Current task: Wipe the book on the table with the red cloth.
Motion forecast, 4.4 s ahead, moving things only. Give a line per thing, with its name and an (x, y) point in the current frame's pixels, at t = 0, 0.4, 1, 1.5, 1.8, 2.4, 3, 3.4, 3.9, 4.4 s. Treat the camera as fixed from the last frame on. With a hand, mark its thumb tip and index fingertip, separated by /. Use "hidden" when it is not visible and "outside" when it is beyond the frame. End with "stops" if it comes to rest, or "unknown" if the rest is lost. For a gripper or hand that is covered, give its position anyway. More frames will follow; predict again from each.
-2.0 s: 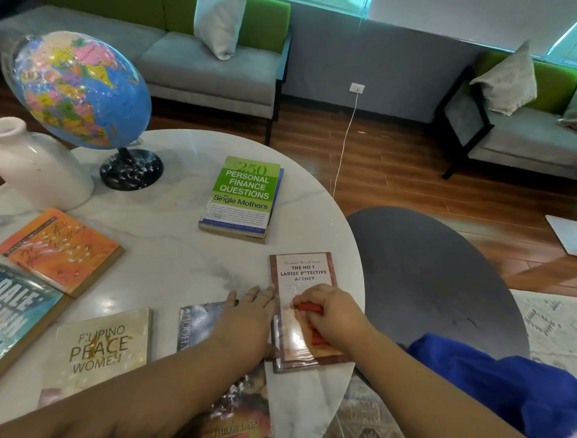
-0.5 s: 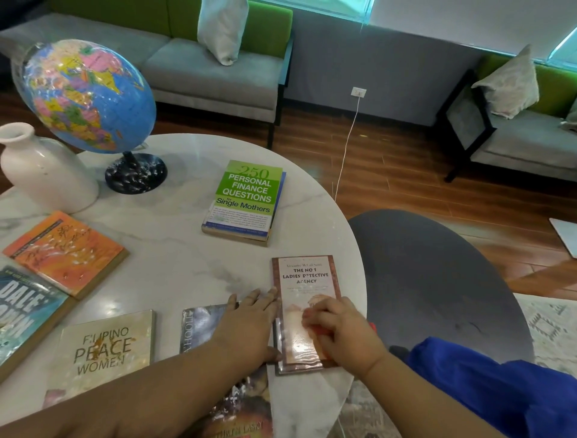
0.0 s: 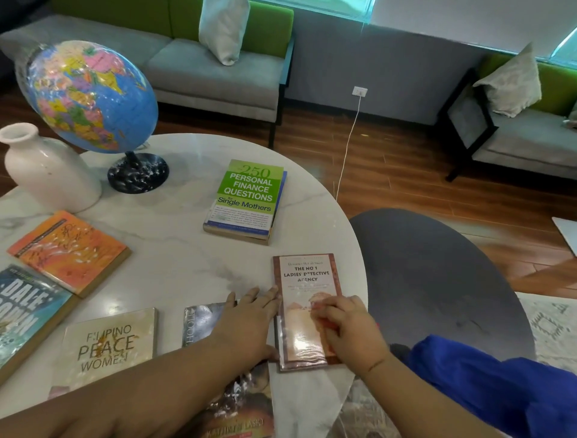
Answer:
red cloth: (328, 327) (338, 345) (334, 316) (330, 302) (331, 299) (323, 306) (315, 310) (320, 301) (313, 293) (315, 296)
right hand: (324, 322)/(311, 311) (328, 340)/(317, 329) (330, 312)/(315, 301) (329, 296)/(314, 284) (329, 295)/(313, 283) (319, 297)/(307, 286) (307, 309)/(296, 297) (318, 297)/(302, 285) (311, 288)/(296, 279) (310, 292)/(296, 282)

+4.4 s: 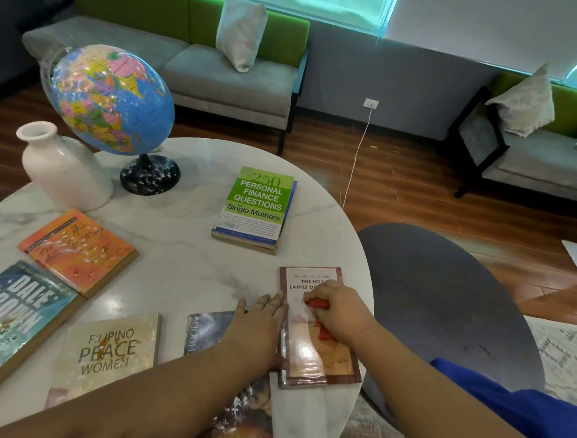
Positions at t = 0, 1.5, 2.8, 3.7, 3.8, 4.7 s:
red cloth: (320, 311) (353, 341) (348, 305) (349, 332) (352, 342) (342, 375)
left hand: (291, 358)/(289, 293) (291, 356)/(287, 291) (290, 356)/(282, 287) (289, 356)/(282, 288) (289, 356)/(282, 288) (288, 370)/(281, 291)
right hand: (315, 306)/(302, 295) (315, 353)/(298, 339) (303, 298)/(286, 283) (297, 331)/(281, 307) (298, 351)/(282, 331) (333, 368)/(321, 344)

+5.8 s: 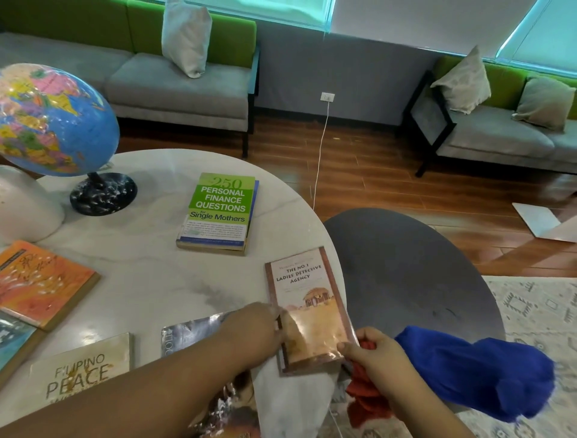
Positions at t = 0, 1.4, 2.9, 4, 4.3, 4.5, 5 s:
red cloth: (364, 393) (270, 322) (303, 340) (294, 294) (256, 278) (252, 276) (252, 282)
No. 1 Ladies' Detective Agency book: (309, 307) (268, 313) (257, 279) (247, 199) (219, 191) (212, 201) (212, 206)
left hand: (293, 326)/(287, 308) (246, 322)/(245, 296) (243, 295)/(238, 263) (226, 259)/(225, 235) (188, 226)/(186, 209) (181, 231)/(182, 222) (177, 234)/(182, 225)
right hand: (337, 348)/(343, 350) (269, 325)/(258, 312) (284, 304)/(273, 300) (272, 237)/(284, 223) (241, 223)/(241, 220) (235, 227)/(232, 223) (235, 235)/(237, 234)

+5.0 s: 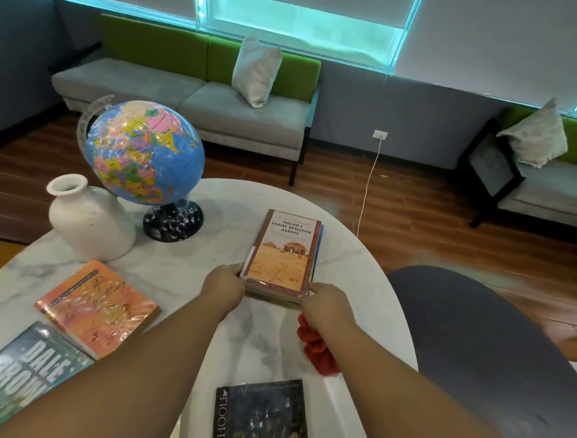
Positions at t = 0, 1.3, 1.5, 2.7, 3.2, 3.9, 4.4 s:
red cloth: (316, 348) outside outside (314, 429) (306, 430) (306, 379) (289, 384)
dark Guardians of Ga'Hoole book: (261, 417) (278, 400) (279, 403) (278, 406) stops
left hand: (241, 276)/(245, 265) outside/(230, 393) outside/(240, 384) outside/(243, 382) outside/(243, 381) outside/(243, 381) outside/(242, 381)
right hand: (303, 289)/(303, 287) (326, 389)/(319, 379) (329, 417)/(333, 392) (321, 421)/(284, 403) (308, 418)/(271, 409) (319, 373)/(282, 356) (300, 384)/(264, 368)

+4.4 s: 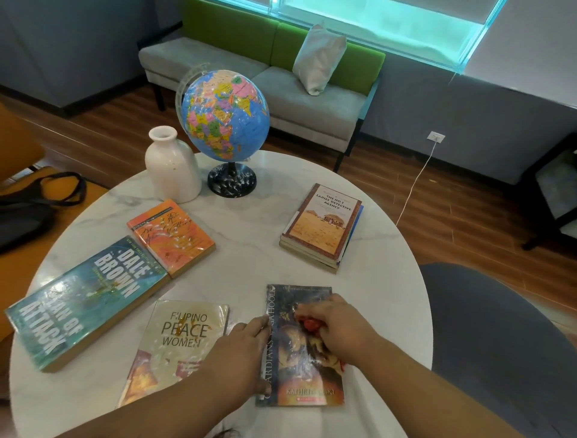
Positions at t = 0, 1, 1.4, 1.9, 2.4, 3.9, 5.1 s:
red cloth: (313, 325) (315, 321) (320, 324) (324, 352) (345, 351) (355, 349) (316, 356)
dark Guardians of Ga'Hoole book: (300, 344) (300, 344) (301, 345) (302, 346) (297, 349) (295, 363) (297, 342)
left hand: (276, 381)/(275, 312) (277, 380)/(277, 314) (276, 379)/(277, 314) (277, 381)/(276, 316) (285, 363)/(279, 322) (337, 333)/(342, 317) (275, 388)/(279, 310)
right hand: (323, 328)/(294, 309) (324, 323)/(297, 308) (326, 328)/(300, 310) (328, 353)/(302, 334) (351, 344)/(322, 318) (362, 321)/(362, 306) (318, 364)/(312, 337)

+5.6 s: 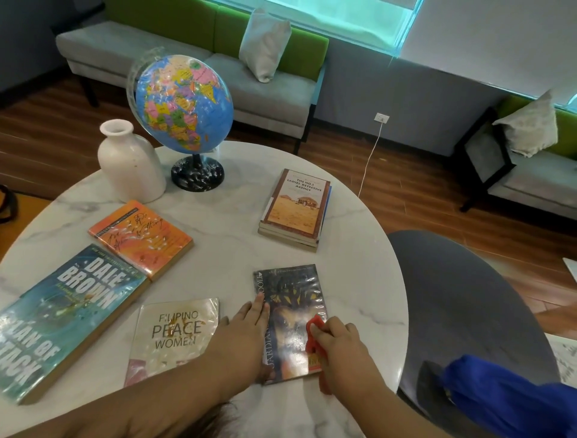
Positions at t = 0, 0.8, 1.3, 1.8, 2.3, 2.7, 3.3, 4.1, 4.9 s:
red cloth: (315, 336) (311, 347) (314, 331) (312, 341) (305, 355) (315, 346) (303, 349) (309, 363) (279, 360)
right hand: (321, 361)/(307, 318) (318, 370)/(303, 338) (318, 360)/(308, 317) (325, 370)/(303, 326) (307, 370)/(295, 345) (316, 360)/(303, 339) (301, 369)/(293, 339) (303, 365)/(292, 345) (279, 382)/(266, 350)

